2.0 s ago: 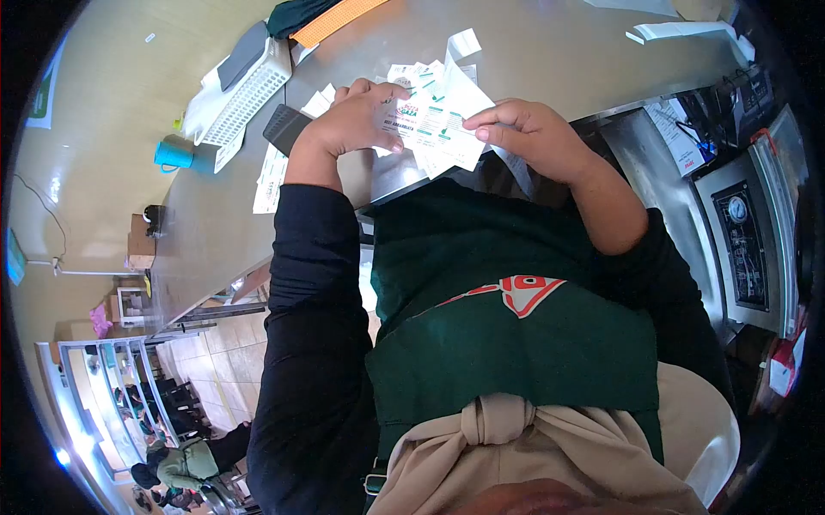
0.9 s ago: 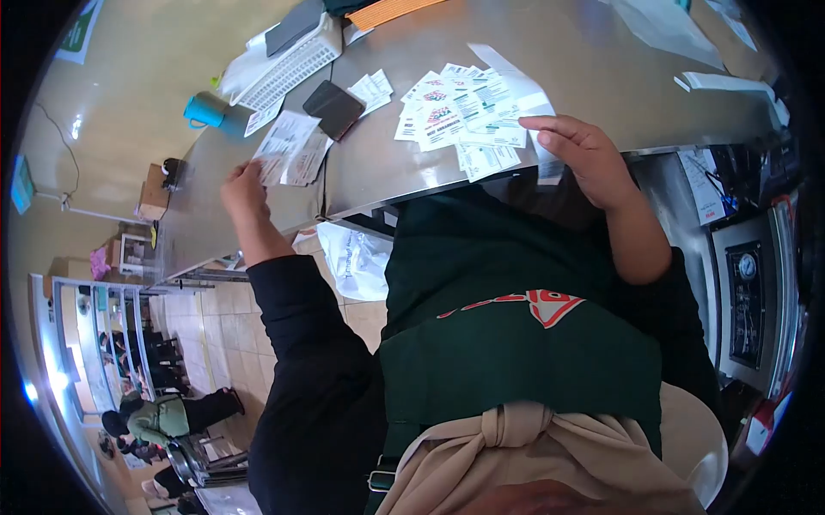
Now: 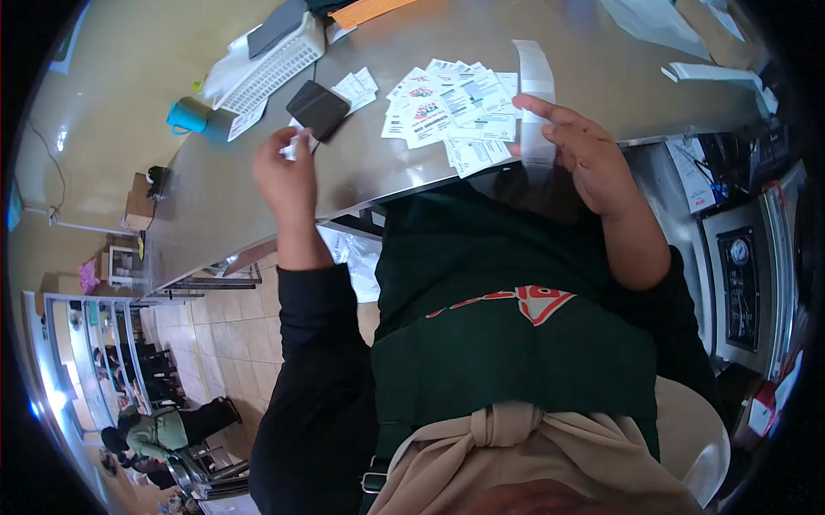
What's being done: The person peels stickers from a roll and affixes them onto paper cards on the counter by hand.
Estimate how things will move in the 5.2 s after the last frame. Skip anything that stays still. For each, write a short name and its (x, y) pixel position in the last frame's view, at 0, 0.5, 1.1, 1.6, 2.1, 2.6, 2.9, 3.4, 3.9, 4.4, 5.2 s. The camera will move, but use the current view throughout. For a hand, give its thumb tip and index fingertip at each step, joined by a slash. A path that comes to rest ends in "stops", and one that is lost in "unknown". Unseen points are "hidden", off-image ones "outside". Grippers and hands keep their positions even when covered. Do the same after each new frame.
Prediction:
white strip of date stickers: (538, 113) (542, 147) (538, 145) (515, 108) (509, 105) (509, 104) (511, 104) (530, 111) (522, 108) (514, 97) (540, 98)
printed pizza label card: (451, 106) (451, 106) (451, 106) (451, 106) (451, 106) (451, 106) (451, 106) (467, 114) (365, 83) (280, 158) (293, 156)
left hand: (307, 136)/(296, 133) (518, 199)/(521, 172) (514, 207)/(516, 192) (454, 101)/(450, 104) (463, 112)/(452, 117) (472, 117)/(447, 118) (450, 117)/(408, 99) (437, 142)/(417, 97) (336, 106)/(333, 112) (258, 166)/(257, 177) (411, 115)/(398, 108)
right hand: (547, 124)/(520, 106) (565, 155)/(524, 126) (553, 162)/(522, 124) (513, 120)/(507, 114) (509, 127)/(508, 118) (508, 125)/(507, 116) (509, 126)/(506, 118) (524, 112)/(509, 97) (516, 125)/(506, 106) (515, 128)/(505, 109) (541, 104)/(519, 84)

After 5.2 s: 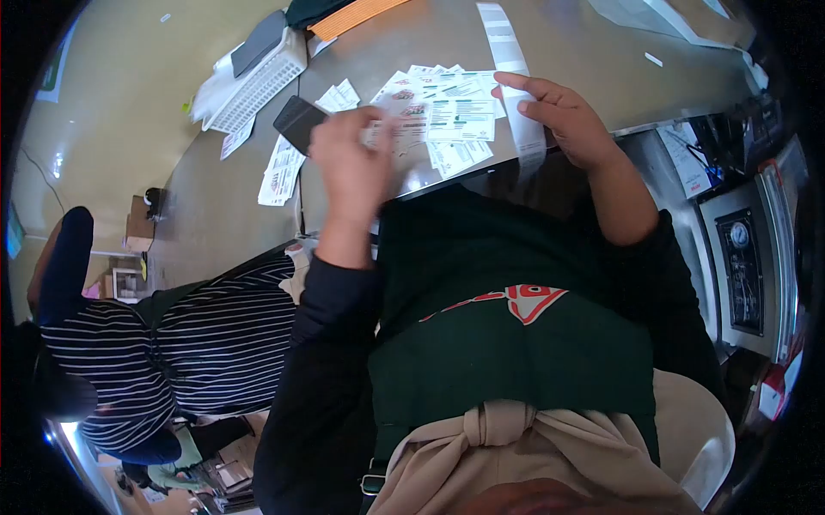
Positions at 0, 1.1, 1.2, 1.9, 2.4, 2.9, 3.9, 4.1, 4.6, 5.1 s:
white strip of date stickers: (518, 97) (534, 104) (533, 104) (527, 100) (499, 105) (498, 108) (390, 135) (392, 136) (392, 127) (394, 123)
small white date sticker: hidden hidden hidden (430, 87) (440, 120) (448, 127) hidden hidden hidden hidden
left hand: (389, 126)/(376, 119) (524, 136)/(522, 125) (523, 132)/(519, 120) (414, 88)/(416, 92) (429, 124)/(423, 125) (449, 139)/(413, 133) (401, 160)/(395, 145) (402, 155)/(391, 143) (403, 151)/(389, 140) (405, 146)/(390, 141)
right hand: (519, 103)/(497, 84) (534, 104)/(513, 68) (533, 105)/(514, 71) (526, 115)/(502, 84) (501, 139)/(497, 127) (505, 138)/(498, 129) (671, 39)/(689, 35) (672, 38)/(681, 37) stops

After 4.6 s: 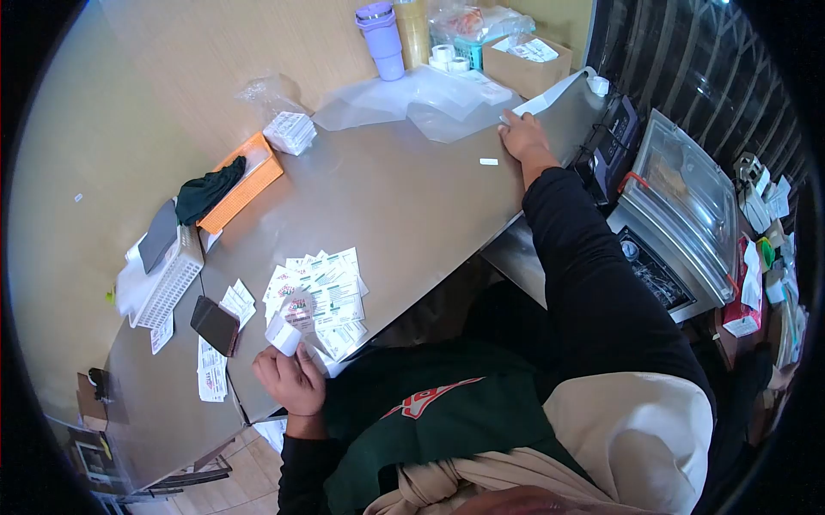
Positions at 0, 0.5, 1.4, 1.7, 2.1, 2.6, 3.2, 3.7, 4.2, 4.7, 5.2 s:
long empty sticker backing strip: (552, 94) (553, 91) (366, 183) (343, 189) (332, 186) (328, 193) (364, 162) (338, 180) (346, 175) (336, 198) (342, 206)
right hand: (504, 127)/(509, 120) (509, 121)/(512, 120) (498, 226)/(493, 225) (502, 189)/(504, 184) (424, 138)/(449, 125) (365, 167)/(358, 142) (377, 138)/(376, 136) (351, 203)/(351, 165) (367, 167)/(361, 156) (347, 199)/(350, 180) (354, 189)/(349, 185)

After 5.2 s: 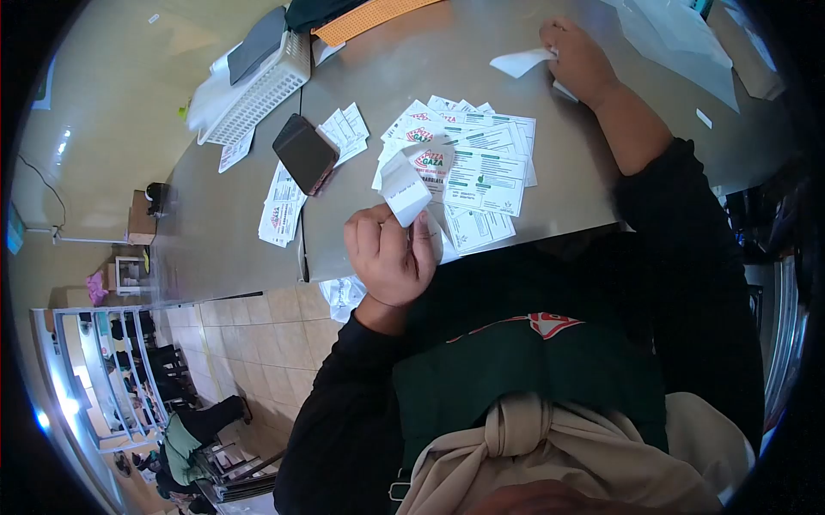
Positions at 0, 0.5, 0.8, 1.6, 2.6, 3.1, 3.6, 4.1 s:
white strip of date stickers: (405, 188) (406, 193) (407, 196) (381, 201) (413, 131) (423, 135) (419, 119) (436, 110)
long empty sticker backing strip: (528, 62) (530, 74) (545, 70) (584, 60) (537, 7) outside (496, 2) (496, 2)
left hand: (417, 218)/(406, 206) (415, 217)/(405, 208) (416, 217)/(405, 214) (385, 202)/(374, 183) (319, 46)/(331, 42) (347, 49)/(358, 44) (315, 46)/(329, 46) (415, 65)/(412, 73)
right hand: (552, 50)/(545, 43) (529, 58)/(538, 46) (540, 50)/(530, 45) (585, 57)/(571, 41) outside outside (404, 108)/(415, 118) (426, 44)/(435, 64)

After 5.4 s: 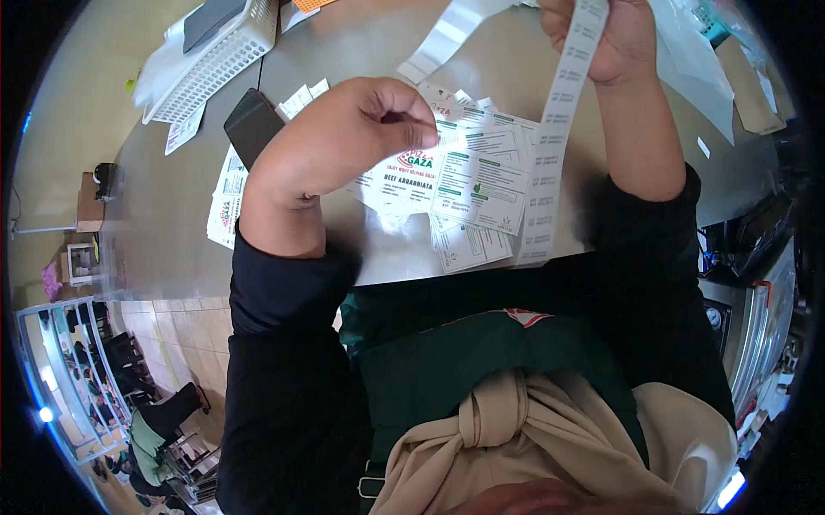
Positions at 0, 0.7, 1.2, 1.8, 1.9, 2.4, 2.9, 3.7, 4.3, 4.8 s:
white strip of date stickers: (569, 84) (565, 95) (564, 84) (559, 80) (557, 78) (556, 82) (558, 88) (551, 92) stops
printed pizza label card: (454, 183) (458, 177) (404, 143) (186, 239) (200, 230) (280, 138) stops
small white date sticker: (446, 131) (446, 97) (360, 47) (139, 224) (153, 211) (159, 216) (443, 166) (462, 175) (461, 174) hidden
left hand: (423, 138)/(427, 135) (404, 178)/(445, 101) (348, 98)/(342, 57) (161, 237)/(141, 235) (174, 225)/(152, 221) (186, 225)/(157, 225) (427, 162)/(419, 163) (458, 176)/(437, 165) (444, 169)/(413, 140) (432, 195)/(422, 136)

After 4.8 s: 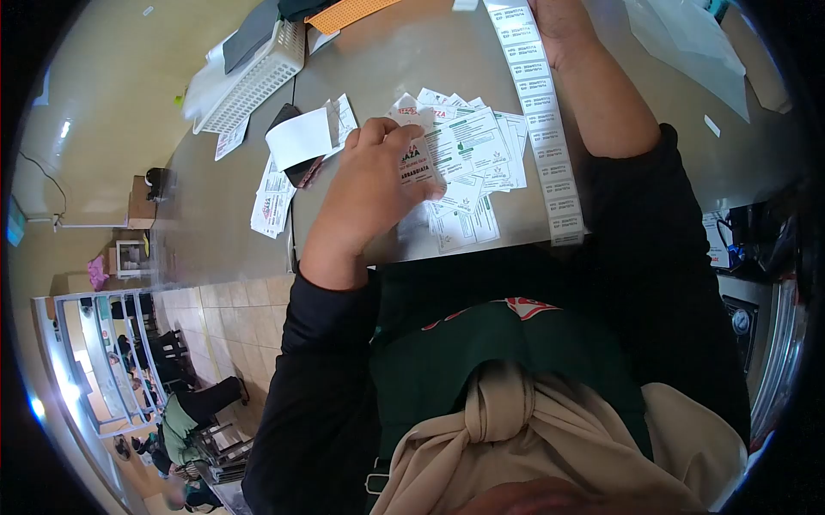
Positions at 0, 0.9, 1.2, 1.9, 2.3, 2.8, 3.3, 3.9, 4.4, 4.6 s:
white strip of date stickers: (532, 84) (506, 94) (470, 146) (466, 152) (466, 152) (467, 151) (462, 145) stops
black smartphone: (299, 154) (299, 154) (299, 154) (299, 154) (299, 154) (299, 154) (299, 154) (289, 142) (249, 153) (222, 184)
printed pizza label card: (451, 147) (368, 100) (378, 102) (293, 86) (298, 93) (230, 152) (264, 200) (257, 205) stops
left hand: (428, 185)/(414, 135) (342, 107)/(352, 115) (355, 111)/(359, 125) (272, 89)/(272, 100) (275, 95)/(273, 103) (214, 164)/(225, 164) (257, 201)/(248, 207) (315, 131)/(267, 145) (243, 139)/(257, 153) (213, 183)/(227, 190)
right hand: outside (458, 12)/(443, 28) (443, 112)/(437, 128) (442, 115)/(443, 130) stops

